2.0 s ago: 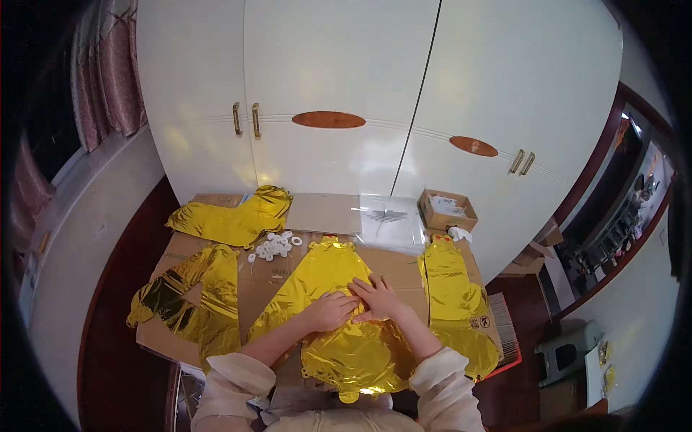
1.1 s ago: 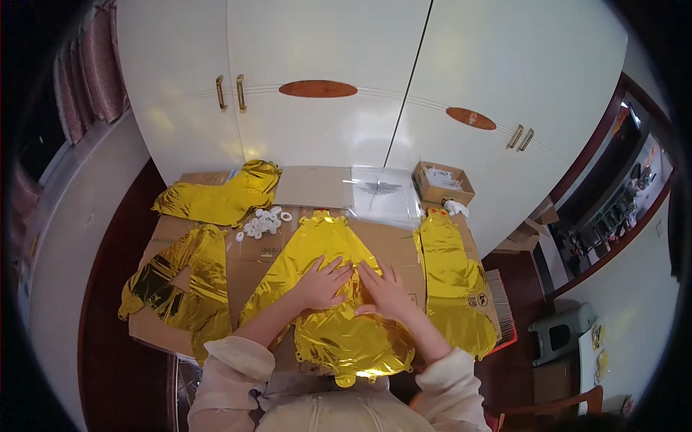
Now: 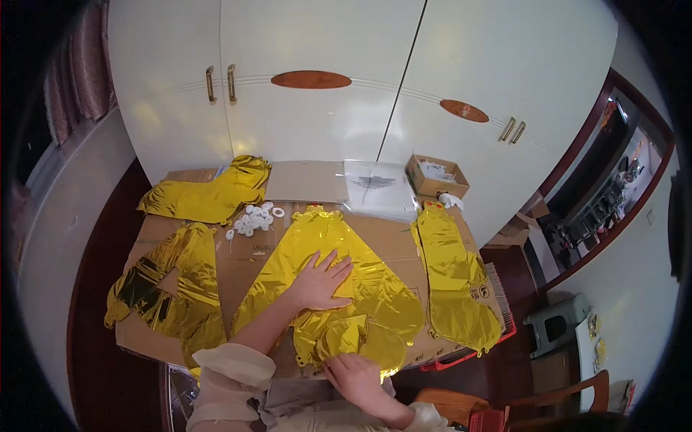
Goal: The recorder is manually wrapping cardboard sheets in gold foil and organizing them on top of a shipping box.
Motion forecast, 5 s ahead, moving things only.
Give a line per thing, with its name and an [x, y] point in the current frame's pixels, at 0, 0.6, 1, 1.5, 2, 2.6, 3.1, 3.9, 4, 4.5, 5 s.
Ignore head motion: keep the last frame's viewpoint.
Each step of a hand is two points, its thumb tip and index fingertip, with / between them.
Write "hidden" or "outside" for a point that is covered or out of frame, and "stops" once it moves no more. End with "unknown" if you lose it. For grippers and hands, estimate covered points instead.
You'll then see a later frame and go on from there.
left hand: [349, 304]/[349, 264] [347, 319]/[348, 264] unknown
right hand: [328, 368]/[331, 366] [318, 373]/[316, 368] [314, 373]/[312, 366] [314, 376]/[309, 368] [325, 372]/[323, 359] [364, 345]/[359, 325] [359, 353]/[355, 331] [355, 364]/[349, 325] [357, 368]/[348, 324] [361, 375]/[355, 316] [398, 376]/[399, 383]

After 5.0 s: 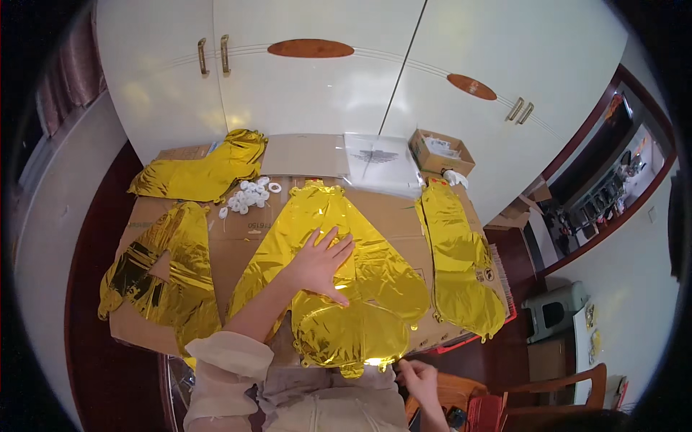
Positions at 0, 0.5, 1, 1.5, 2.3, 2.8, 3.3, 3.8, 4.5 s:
right hand: [400, 361]/[401, 368] [359, 368]/[360, 362] [370, 336]/[372, 317] [359, 341]/[360, 320] [358, 348]/[349, 304] [356, 346]/[348, 302] [355, 344]/[350, 304] [367, 365]/[357, 342] [369, 360]/[364, 346]

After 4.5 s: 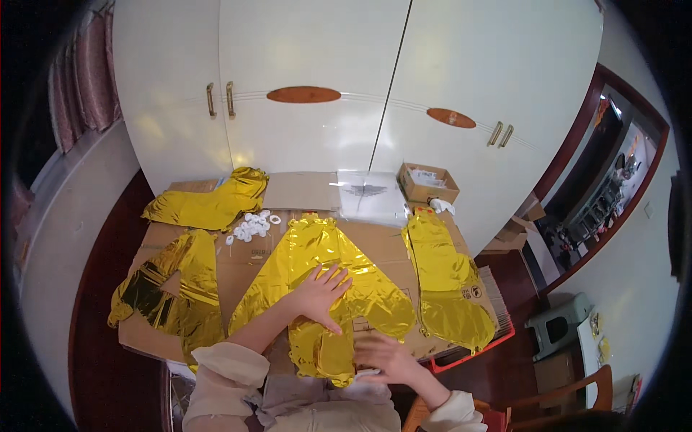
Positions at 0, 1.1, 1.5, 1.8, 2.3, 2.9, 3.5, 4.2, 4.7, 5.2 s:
right hand: [360, 372]/[355, 359] [369, 324]/[375, 298] [397, 334]/[411, 308] [397, 338]/[405, 318] [386, 341]/[398, 316] [359, 320]/[349, 303] [357, 321]/[347, 307] [350, 319]/[347, 306] [351, 325]/[347, 306] [403, 335]/[417, 312]

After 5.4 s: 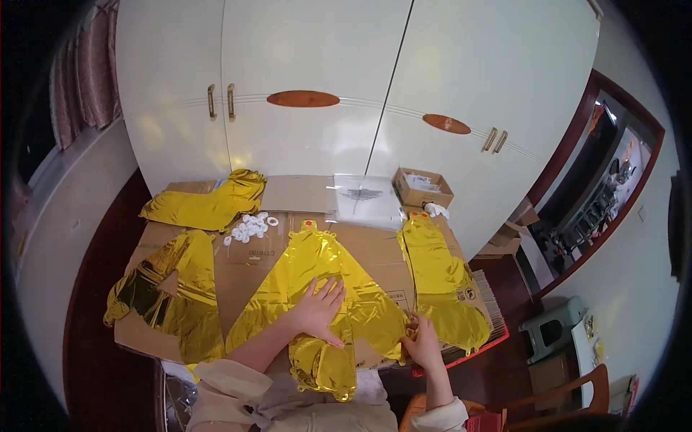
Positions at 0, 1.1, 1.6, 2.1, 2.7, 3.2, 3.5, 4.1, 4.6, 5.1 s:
right hand: [400, 337]/[414, 318] [321, 358]/[325, 334] [357, 324]/[350, 306] [351, 329]/[346, 309] [351, 324]/[348, 304] [349, 333]/[342, 313] [349, 333]/[341, 315] [349, 331]/[341, 315] [348, 331]/[340, 315] [348, 334]/[337, 321]

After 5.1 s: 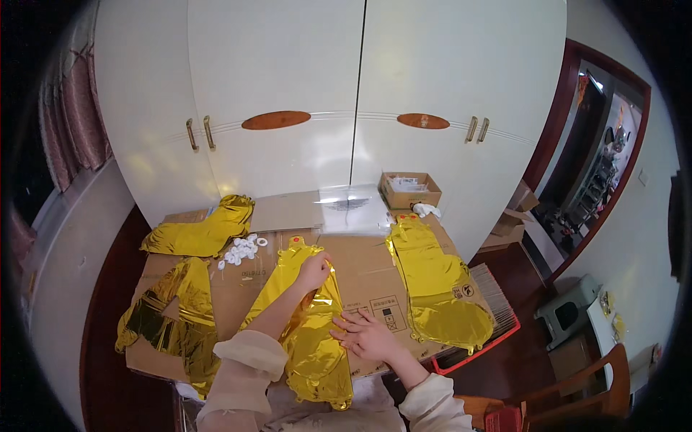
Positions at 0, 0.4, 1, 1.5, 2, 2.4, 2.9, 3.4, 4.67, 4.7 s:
left hand: [327, 269]/[329, 261] [331, 273]/[335, 264] [340, 299]/[333, 272] [335, 309]/[328, 263] stops
right hand: [344, 344]/[332, 332] [344, 345]/[333, 334] [344, 347]/[333, 336] [345, 348]/[333, 339] [341, 321]/[338, 308] [345, 337]/[342, 321] [351, 350]/[345, 333] [334, 352]/[330, 337] [350, 315]/[339, 301] [352, 304]/[340, 289]

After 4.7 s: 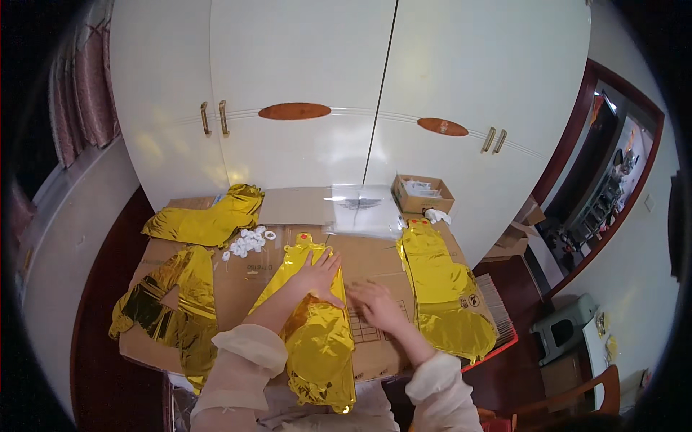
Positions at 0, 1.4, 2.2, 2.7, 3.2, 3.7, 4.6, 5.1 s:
left hand: [340, 310]/[337, 257] [339, 311]/[337, 257] [340, 309]/[337, 256] [310, 296]/[299, 258] [290, 333]/[276, 297] [300, 330]/[286, 293] [250, 355]/[231, 346] [278, 348]/[267, 348]
right hand: [358, 306]/[347, 290] [371, 336]/[350, 335] [377, 355]/[358, 353] [371, 344]/[355, 338] [336, 298]/[344, 276] [334, 298]/[347, 275] [334, 306]/[342, 278] [345, 307]/[343, 285]

